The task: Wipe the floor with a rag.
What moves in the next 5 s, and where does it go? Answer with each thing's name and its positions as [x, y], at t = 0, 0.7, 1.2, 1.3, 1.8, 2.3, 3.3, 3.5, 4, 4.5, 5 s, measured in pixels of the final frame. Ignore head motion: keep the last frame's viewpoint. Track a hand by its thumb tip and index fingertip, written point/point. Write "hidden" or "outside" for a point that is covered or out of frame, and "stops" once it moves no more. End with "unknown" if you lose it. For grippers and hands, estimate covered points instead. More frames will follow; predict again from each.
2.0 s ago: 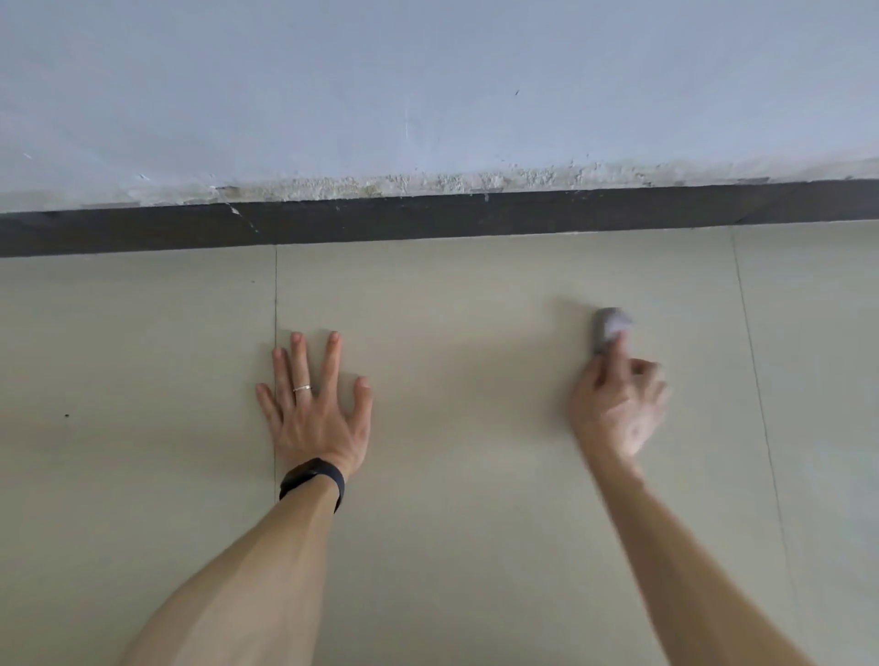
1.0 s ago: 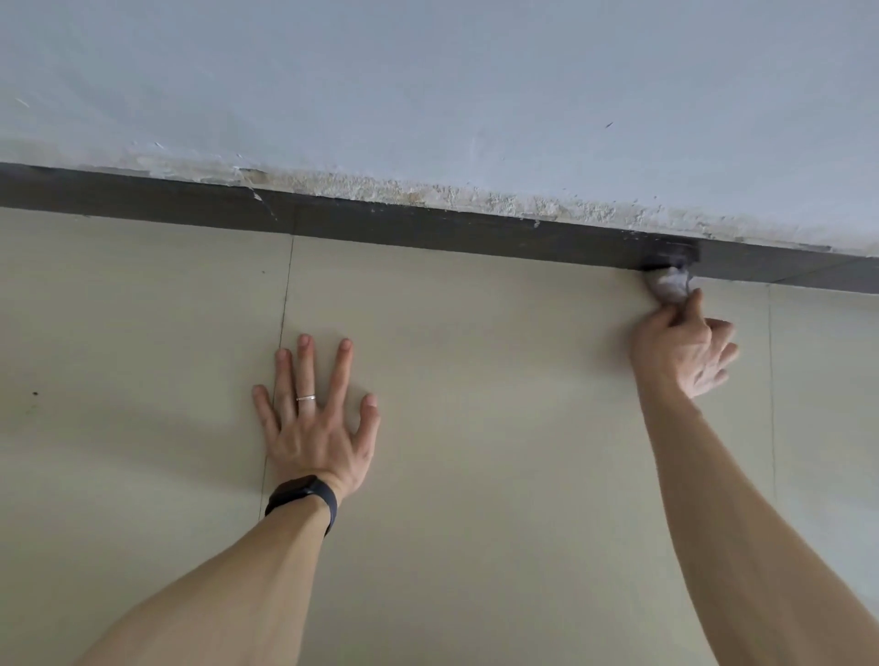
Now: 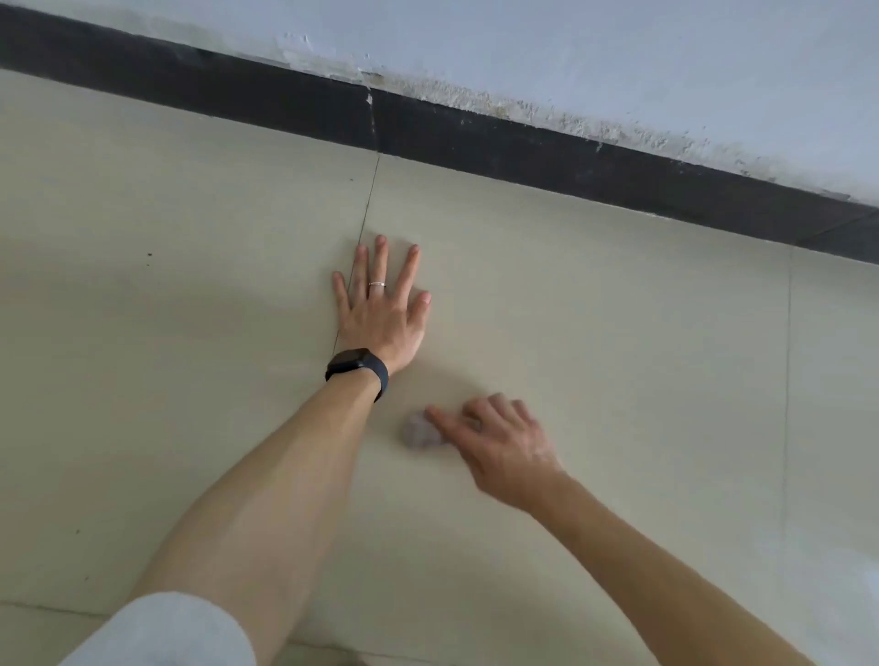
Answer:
small gray rag: [424, 430] [367, 418] [446, 343] [369, 410] [320, 323] [255, 272] [262, 207] [236, 262] [192, 287] [164, 448] [402, 415]
left hand: [423, 295]/[413, 249] [274, 472]/[254, 422] [256, 396]/[239, 347] [267, 361]/[246, 311] [275, 346]/[250, 297] [273, 343]/[245, 293] [272, 339]/[241, 288] [246, 356]/[223, 318] [76, 447]/[25, 412] [78, 451]/[33, 414] [237, 459]/[216, 402]
right hand: [462, 438]/[436, 404] [384, 444]/[380, 400] [457, 371]/[464, 335] [393, 429]/[378, 390] [345, 338]/[328, 301] [280, 273]/[274, 262] [289, 208]/[269, 188] [266, 282]/[245, 246] [232, 312]/[197, 271] [215, 459]/[170, 432] [447, 450]/[405, 402]

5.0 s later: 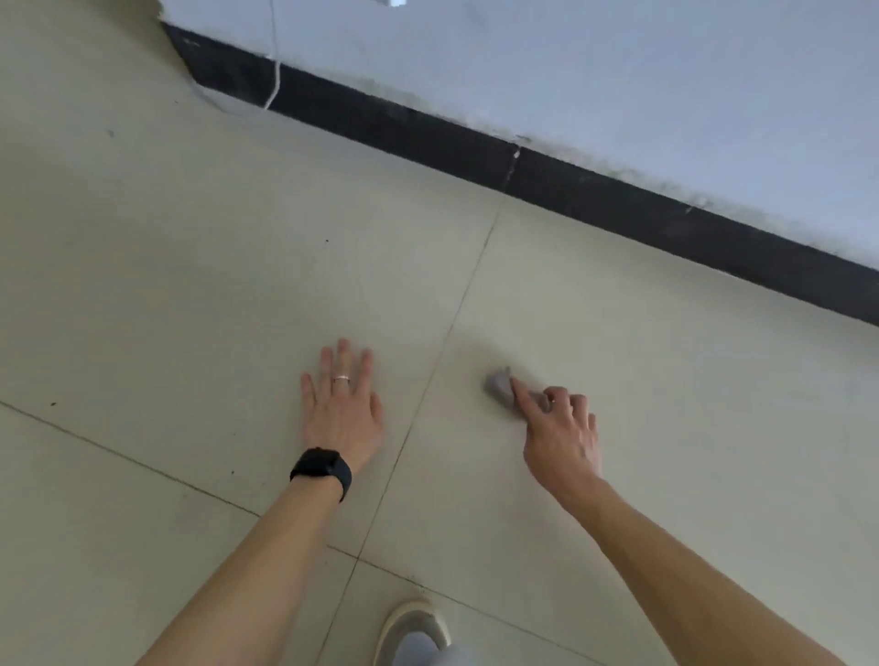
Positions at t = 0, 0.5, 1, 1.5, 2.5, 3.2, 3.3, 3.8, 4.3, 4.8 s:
small gray rag: [504, 390] [586, 552] [582, 554] [741, 585] hidden hidden hidden hidden hidden hidden
left hand: [372, 396]/[365, 349] [578, 500]/[578, 436] [579, 501]/[579, 435] [647, 563]/[658, 502] unknown
right hand: [537, 427]/[510, 379] [604, 574]/[601, 533] [597, 574]/[598, 528] [795, 622]/[741, 579] unknown

